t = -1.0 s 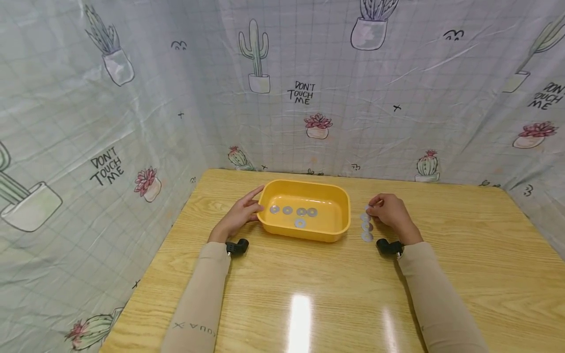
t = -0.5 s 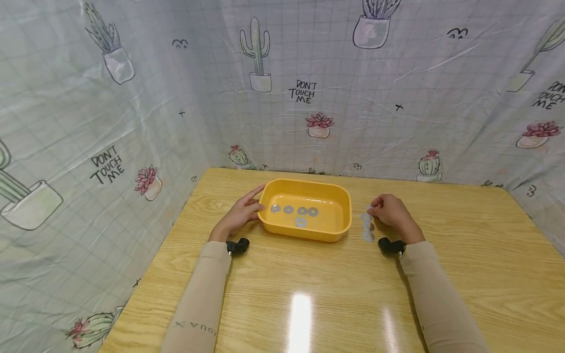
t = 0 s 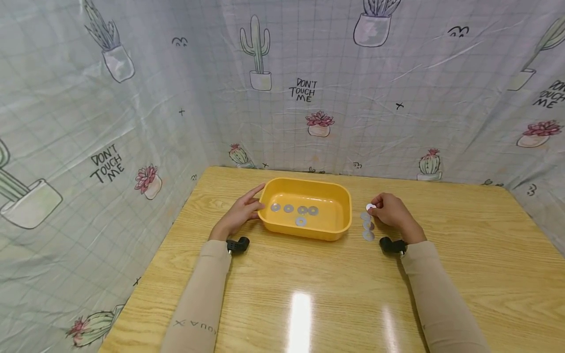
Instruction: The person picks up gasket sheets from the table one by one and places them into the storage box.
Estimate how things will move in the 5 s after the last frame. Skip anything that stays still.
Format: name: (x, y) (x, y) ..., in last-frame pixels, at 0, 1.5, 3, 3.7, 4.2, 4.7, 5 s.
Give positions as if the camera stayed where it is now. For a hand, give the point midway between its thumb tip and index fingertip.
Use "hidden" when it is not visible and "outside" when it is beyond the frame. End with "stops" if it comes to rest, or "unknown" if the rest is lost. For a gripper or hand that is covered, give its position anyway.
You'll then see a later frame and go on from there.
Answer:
silver metal washer gasket: (371, 207) (372, 204) (362, 191) (352, 188) (340, 190) (333, 192) (330, 193)
right hand: (370, 208) (373, 201) (363, 189) (353, 186) (341, 189) (333, 191) (331, 192)

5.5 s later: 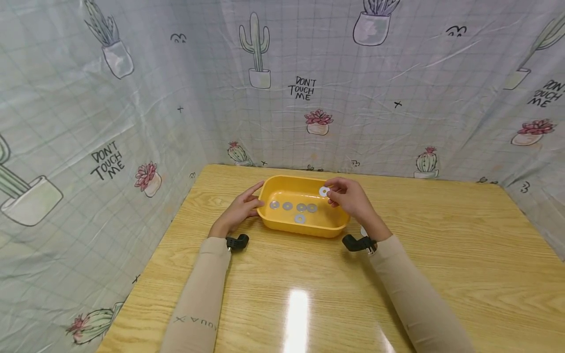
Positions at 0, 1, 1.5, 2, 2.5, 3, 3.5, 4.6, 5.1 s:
silver metal washer gasket: (325, 192) (323, 206) (326, 203) (324, 207) stops
right hand: (324, 190) (321, 203) (323, 200) (321, 205) (322, 196) (354, 177) (372, 203) (363, 213) (362, 214)

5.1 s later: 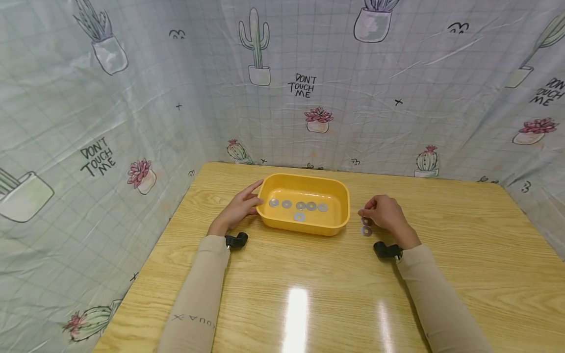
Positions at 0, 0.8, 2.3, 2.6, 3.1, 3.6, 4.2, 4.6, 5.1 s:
silver metal washer gasket: (363, 213) (363, 213) (363, 210) (363, 210) (363, 211) (364, 209) (366, 206) (368, 203) (368, 200)
right hand: (362, 213) (361, 211) (363, 212) (362, 212) (362, 211) (361, 210) (364, 204) (366, 201) (367, 197)

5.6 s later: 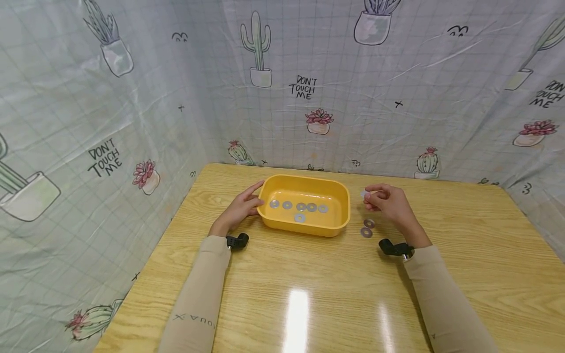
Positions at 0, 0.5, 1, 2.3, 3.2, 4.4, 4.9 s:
silver metal washer gasket: (366, 195) (363, 191) (354, 192) (331, 198) (310, 194) (283, 203) (282, 212)
right hand: (365, 193) (364, 189) (355, 190) (334, 198) (311, 194) (283, 202) (282, 211)

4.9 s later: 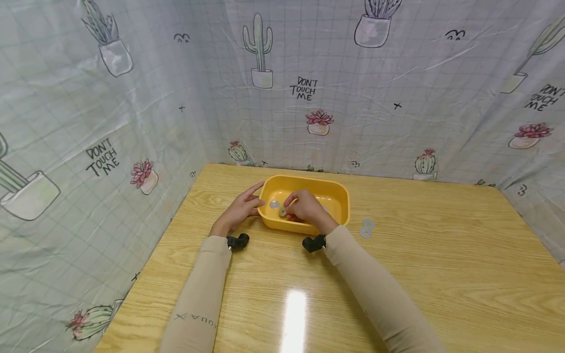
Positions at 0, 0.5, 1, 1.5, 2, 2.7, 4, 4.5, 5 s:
right hand: (282, 210) (283, 205) (310, 190) (373, 196) (368, 219) (366, 223) (368, 223) (369, 220) (369, 218)

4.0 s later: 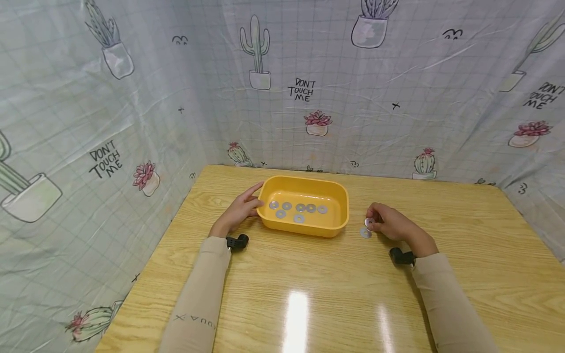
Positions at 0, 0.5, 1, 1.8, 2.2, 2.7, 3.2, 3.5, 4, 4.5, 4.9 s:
silver metal washer gasket: (370, 223) (371, 220) (372, 218) (372, 215) (371, 210) (369, 204) (365, 202) (363, 201) (358, 199) (353, 199) (345, 202)
right hand: (367, 223) (368, 220) (369, 218) (371, 213) (371, 209) (369, 203) (366, 201) (364, 200) (359, 197) (353, 198) (344, 202)

